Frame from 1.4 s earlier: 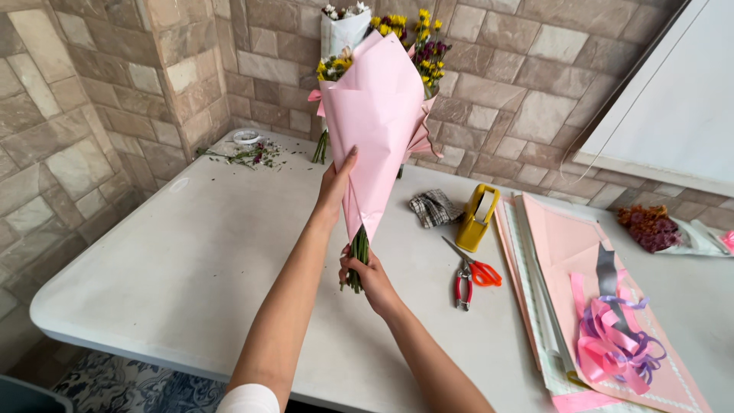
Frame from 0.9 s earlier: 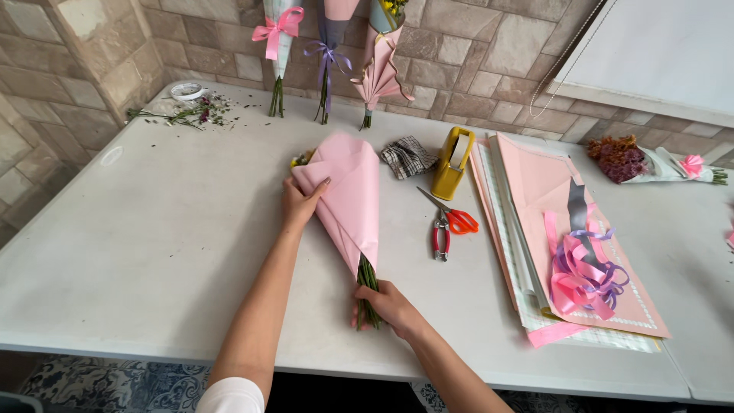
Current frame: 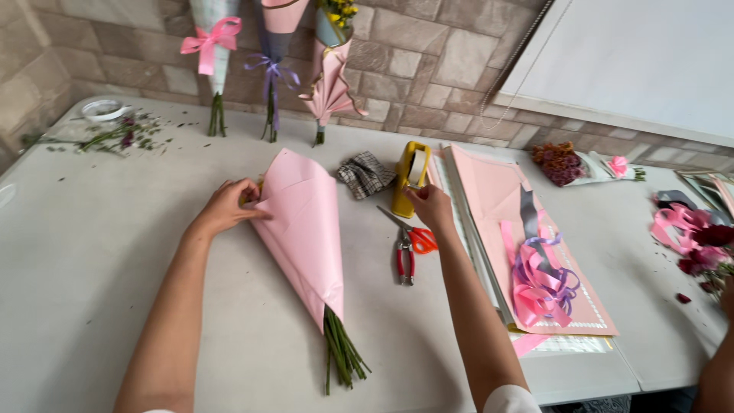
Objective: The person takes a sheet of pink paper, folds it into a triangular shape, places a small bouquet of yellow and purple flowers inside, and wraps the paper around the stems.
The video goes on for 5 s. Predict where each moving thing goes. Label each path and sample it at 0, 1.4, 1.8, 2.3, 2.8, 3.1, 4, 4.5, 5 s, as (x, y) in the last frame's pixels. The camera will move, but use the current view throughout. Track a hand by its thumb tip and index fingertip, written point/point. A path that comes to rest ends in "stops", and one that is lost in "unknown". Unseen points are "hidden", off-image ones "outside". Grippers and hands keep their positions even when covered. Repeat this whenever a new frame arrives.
bouquet in plain pink paper cone: (303, 241) (297, 246) (286, 252) (281, 268) (274, 278) (272, 280) (277, 277) (271, 275) (271, 267)
small piece of clear tape: hidden hidden (410, 189) (371, 211) (226, 307) (228, 311) (237, 301) hidden hidden
left hand: (271, 216)/(254, 195) (257, 230)/(257, 207) (243, 241)/(239, 218) (233, 276)/(226, 252) (230, 295)/(224, 273) (224, 290)/(227, 273) (230, 294)/(231, 275) (230, 287)/(226, 271) (234, 293)/(231, 262)
right hand: (405, 191)/(415, 198) (408, 189)/(406, 195) (407, 193)/(411, 197) (367, 207)/(369, 208) (227, 318)/(259, 278) (225, 309)/(254, 304) (235, 300)/(249, 307) (233, 310)/(247, 313) (249, 305)/(264, 307)

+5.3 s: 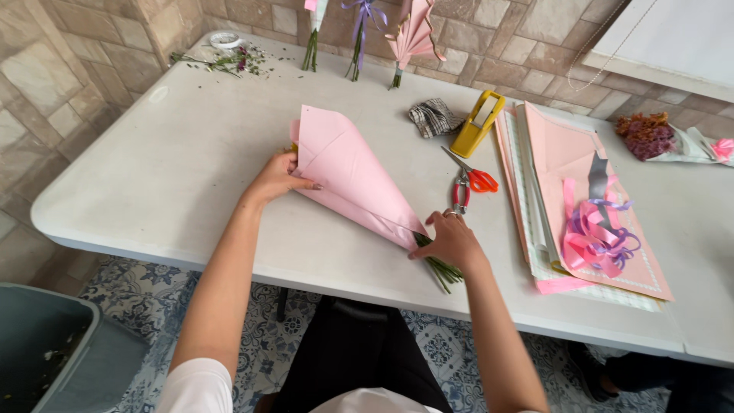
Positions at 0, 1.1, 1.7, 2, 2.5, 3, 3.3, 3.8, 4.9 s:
bouquet in plain pink paper cone: (353, 184) (370, 143) (393, 4) (403, 6) (400, 26) (404, 38) (410, 37) (406, 24) outside
left hand: (319, 190)/(317, 165) (380, 186)/(336, 189) (400, 131)/(375, 112) (391, 132)/(368, 102) (394, 149)/(365, 121) (399, 151)/(370, 122) (400, 146)/(374, 115) (408, 23)/outside (466, 69)/(470, 30)
right hand: (407, 254)/(426, 224) (381, 251)/(388, 254) (373, 139)/(372, 131) (371, 119)/(373, 117) (372, 127)/(375, 127) (373, 138)/(375, 132) (371, 134)/(377, 132) (371, 105)/(370, 98) (446, 49)/(447, 37)

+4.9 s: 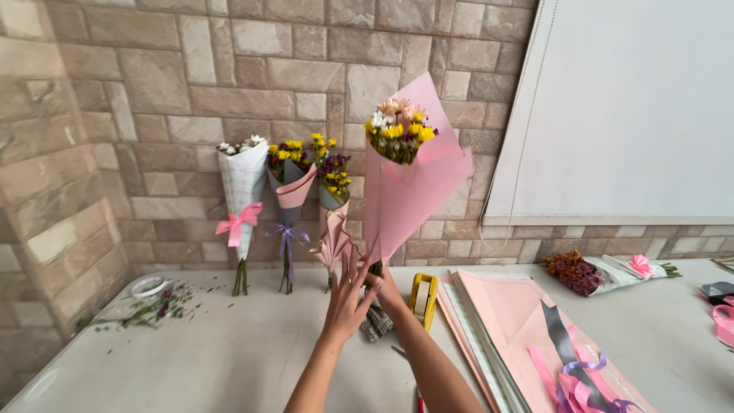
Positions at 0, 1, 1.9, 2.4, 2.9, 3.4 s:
bouquet in plain pink paper cone: (404, 184) (392, 182) (391, 198) (387, 194) (387, 194) (381, 194)
left hand: (378, 285)/(370, 253) (382, 315)/(377, 320) (345, 275)/(323, 257) (335, 277)/(328, 267) (342, 278)/(335, 267) (346, 281)/(334, 266)
right hand: (357, 266)/(356, 253) (370, 252)/(372, 254) (370, 270)/(381, 263) (365, 263)/(390, 255) (377, 261)/(388, 255) (369, 263)/(388, 255)

